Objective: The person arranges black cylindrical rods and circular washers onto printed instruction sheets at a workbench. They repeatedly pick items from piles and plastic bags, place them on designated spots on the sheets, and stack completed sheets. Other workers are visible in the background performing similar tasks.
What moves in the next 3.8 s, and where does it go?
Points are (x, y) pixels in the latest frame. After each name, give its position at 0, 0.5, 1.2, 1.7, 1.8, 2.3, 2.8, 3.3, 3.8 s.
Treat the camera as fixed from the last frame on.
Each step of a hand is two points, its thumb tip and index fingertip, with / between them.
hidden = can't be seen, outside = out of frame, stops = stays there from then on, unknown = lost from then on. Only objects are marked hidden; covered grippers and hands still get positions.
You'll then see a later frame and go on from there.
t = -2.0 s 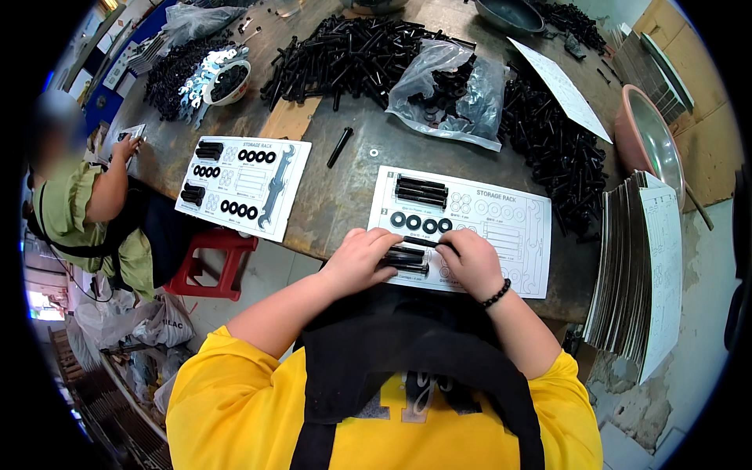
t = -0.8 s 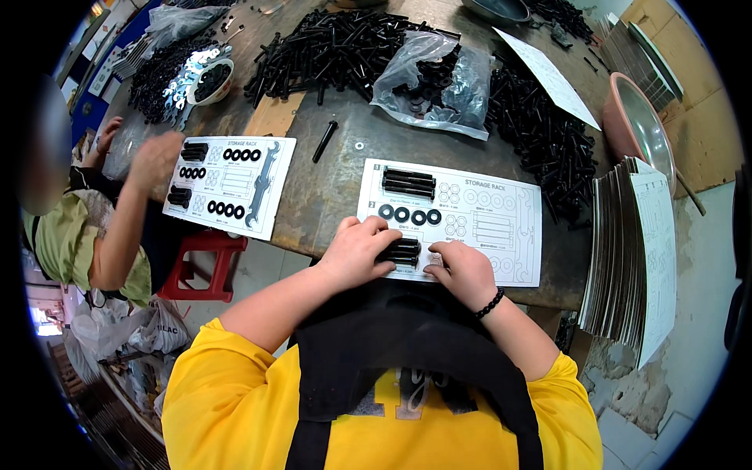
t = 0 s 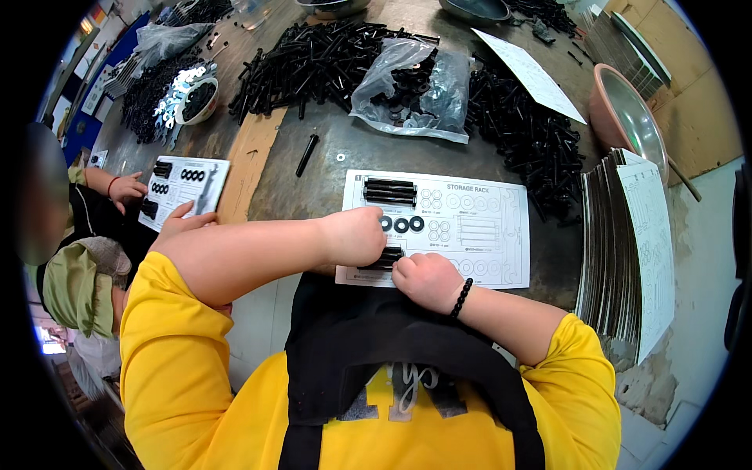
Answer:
black washer: hidden hidden (463, 195) (487, 203) (480, 203) stops
black washer: hidden hidden (461, 187) (468, 200) stops
black washer: hidden hidden (452, 206) (454, 208) (454, 209) (456, 211) (491, 206) stops
left hand: (357, 250)/(351, 246) (387, 223)/(402, 221) (438, 203)/(448, 197) (448, 206)/(463, 200) (450, 208)/(464, 205) (424, 206)/(442, 199) (430, 211)/(447, 204) (403, 182)/(415, 167) (392, 119)/(391, 111)
right hand: (405, 281)/(406, 278) (441, 244)/(441, 236) (483, 204)/(478, 194) (496, 214)/(487, 209) (489, 215)/(481, 208) (466, 227)/(456, 218) (499, 220)/(491, 209) (494, 195)/(491, 184) (407, 123)/(412, 123)

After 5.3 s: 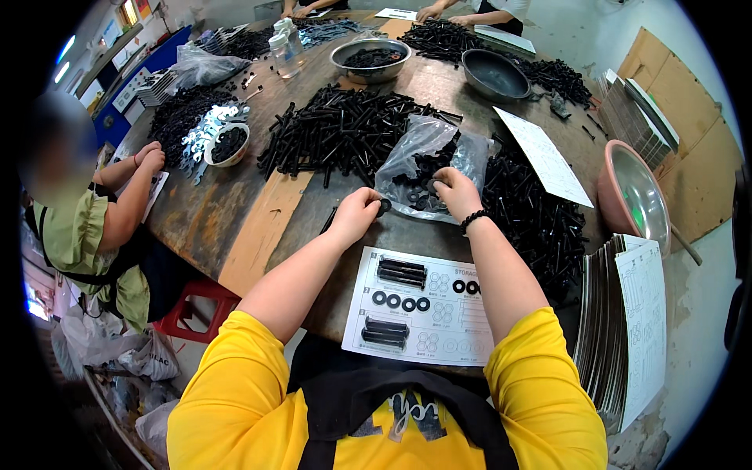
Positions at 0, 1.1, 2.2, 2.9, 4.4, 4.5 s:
printed storage rack sheet: (425, 308) (425, 308) (425, 308) (435, 306) (235, 256) (234, 254)
black washer: (384, 204) (461, 345) stops
black washer: hidden hidden (432, 333) (221, 279) stops
black washer: (432, 184) (474, 345) stops
black washer: hidden hidden (475, 338) (248, 295) stops
left hand: (379, 203)/(379, 200) (453, 342)/(453, 336) (426, 348)/(441, 342) (333, 334)/(330, 325) (215, 291)/(225, 275) (214, 289)/(223, 272)
right hand: (432, 185)/(433, 177) (472, 339)/(478, 333) (495, 353)/(489, 348) (524, 336)/(521, 322) (296, 288)/(288, 287) (289, 285)/(282, 284)

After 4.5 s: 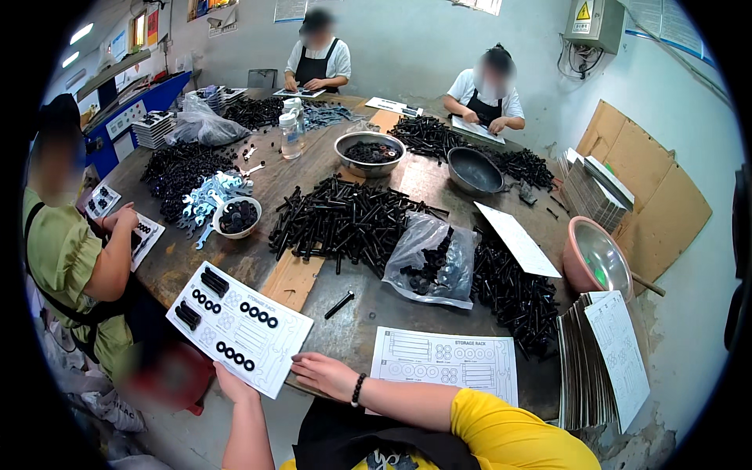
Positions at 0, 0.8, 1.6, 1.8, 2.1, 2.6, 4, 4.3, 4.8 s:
printed storage rack sheet: (239, 325) (219, 307) (232, 313) stops
stack of printed sheets: (617, 355) (617, 355) (620, 359) (608, 356) (615, 359) (610, 362) (453, 355) (450, 373) (444, 372)
left hand: (214, 357)/(223, 342) (197, 319)/(188, 310) (578, 316)/(584, 288) (585, 303)/(578, 283) (582, 305)/(566, 295) (578, 322)/(561, 325) (368, 363)/(357, 337) (365, 365)/(347, 343) (373, 361)/(361, 333)
right hand: (304, 360)/(293, 358) (533, 391)/(538, 376) (618, 417)/(625, 407) unknown

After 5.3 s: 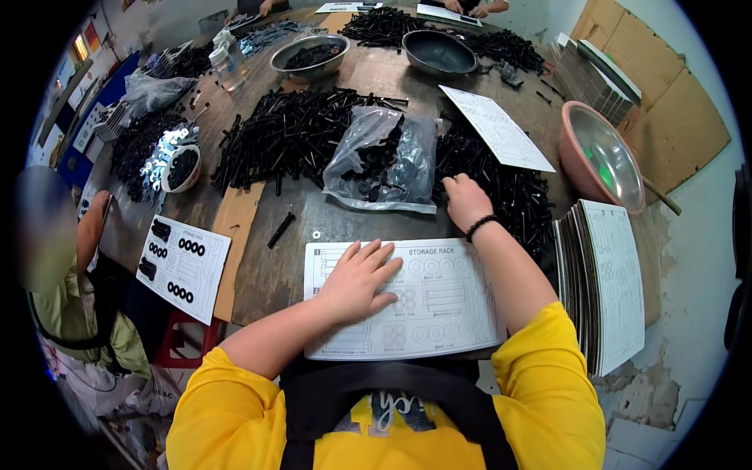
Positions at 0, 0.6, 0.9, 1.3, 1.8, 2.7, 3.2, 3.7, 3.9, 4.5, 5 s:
bunch of black bolts: hidden hidden (439, 191) (453, 214) (409, 223) (349, 324) (347, 327) (350, 334) stops
left hand: (393, 298)/(398, 260) (395, 297)/(399, 262) (391, 296)/(398, 265) (401, 278)/(399, 224) (414, 242)/(414, 238) (330, 337)/(329, 320) (341, 336)/(345, 310) (348, 344)/(350, 312) (347, 345)/(349, 314) (330, 325)/(333, 321) (332, 319)/(329, 315)
right hand: (452, 196)/(449, 187) (437, 187)/(434, 179) (444, 194)/(437, 185) (469, 222)/(458, 207) (413, 230)/(403, 210) (371, 328)/(389, 313) (366, 338)/(367, 327) (393, 315)/(374, 288) (380, 331)/(378, 314) (383, 347)/(378, 341) (383, 347)/(375, 338)

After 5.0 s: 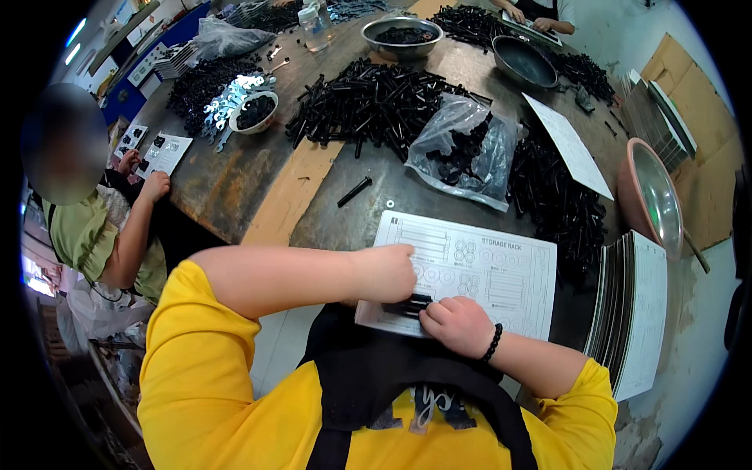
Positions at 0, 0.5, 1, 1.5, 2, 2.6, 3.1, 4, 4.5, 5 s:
bunch of long black bolts: hidden (404, 145) (394, 129) (406, 123) (431, 227) (431, 242) stops
long black bolt: (355, 192) (363, 173) (364, 169) (366, 163) (415, 251) (429, 252) stops
left hand: (389, 290)/(386, 285) (356, 175)/(364, 163) (360, 123)/(355, 116) (355, 177)/(354, 170) (405, 255)/(413, 224) (411, 259)/(422, 230) (414, 252)/(423, 222) (445, 146)/(444, 142) (434, 160)/(442, 144) (433, 151)/(438, 145)
right hand: (433, 327)/(428, 317) (399, 155)/(406, 146) (401, 144)/(400, 133) (416, 143)/(413, 130) (447, 222)/(444, 215) (481, 221)/(462, 207) (523, 235)/(520, 225) (487, 173)/(482, 171) (458, 159)/(455, 157) (457, 165)/(458, 164)

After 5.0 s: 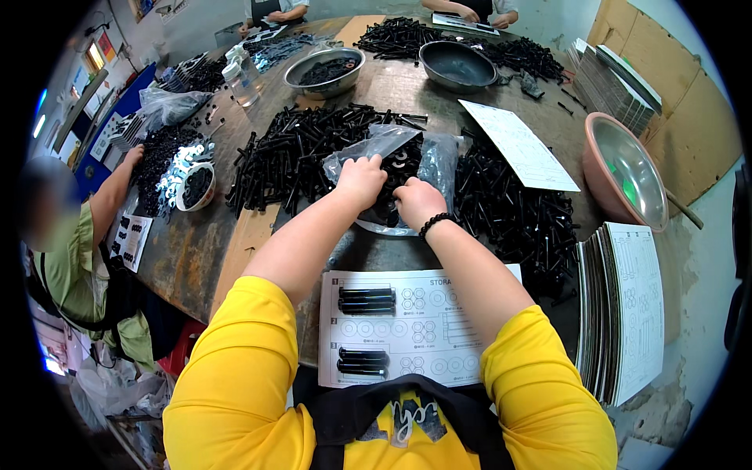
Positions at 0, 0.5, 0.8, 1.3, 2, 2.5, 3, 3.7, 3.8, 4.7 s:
black washer: hidden hidden (368, 163) (386, 208) (366, 320) (366, 323) stops
black washer: hidden hidden (386, 189) (400, 221) (391, 321) (385, 327) stops
black washer: hidden hidden hidden (412, 236) (406, 317) (404, 324) (402, 321) (408, 324) (409, 324) (398, 329)
left hand: (370, 190)/(375, 182) (374, 183)/(377, 182) (374, 169)/(375, 163) (384, 215)/(384, 202) (362, 324)/(365, 312) (344, 325)/(351, 312) (332, 330)/(351, 323) (344, 332)/(364, 328) (358, 334)/(377, 330) (359, 310)/(363, 301)
right hand: (396, 200)/(399, 198) (388, 197)/(390, 191) (390, 195)/(396, 184) (399, 207)/(395, 211) (393, 323)/(395, 315) (403, 325)/(403, 315) (411, 322)/(404, 315) (417, 323)/(406, 318) (423, 327)/(412, 321) (436, 311)/(436, 302)

